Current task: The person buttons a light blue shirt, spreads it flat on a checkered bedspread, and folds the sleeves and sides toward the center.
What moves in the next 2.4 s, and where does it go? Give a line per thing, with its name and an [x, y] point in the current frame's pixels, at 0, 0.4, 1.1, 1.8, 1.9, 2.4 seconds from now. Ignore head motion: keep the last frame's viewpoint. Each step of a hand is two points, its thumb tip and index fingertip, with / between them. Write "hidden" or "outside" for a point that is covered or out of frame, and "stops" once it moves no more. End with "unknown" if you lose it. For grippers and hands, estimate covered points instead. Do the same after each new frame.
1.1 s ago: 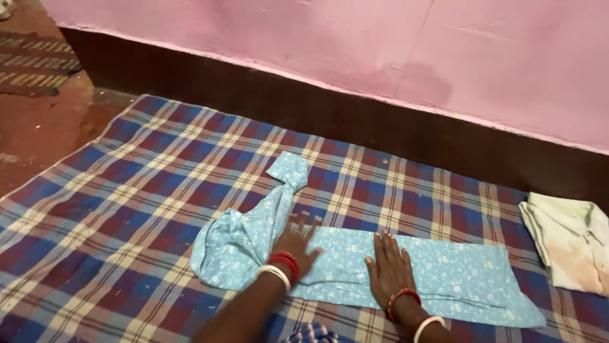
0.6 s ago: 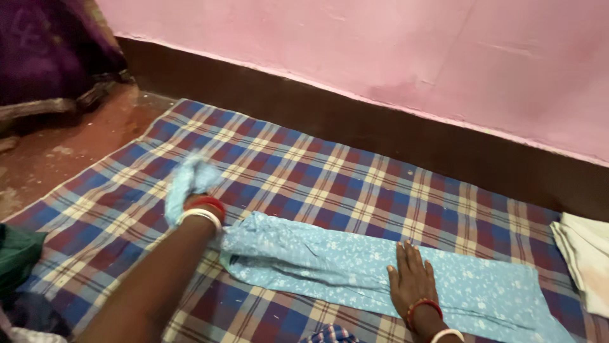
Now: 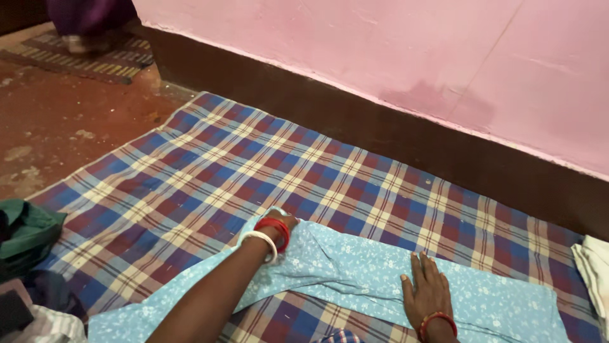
left hand: [299, 218]/[284, 227] [293, 203]/[287, 209] [301, 204]/[271, 187] [281, 196]/[270, 197] [289, 200]/[273, 197] [293, 191]/[285, 185]
right hand: [404, 276]/[415, 254] [400, 277]/[411, 254] [399, 275]/[409, 254] [413, 256]/[417, 252] [399, 257]/[407, 250] [381, 251]/[387, 240]

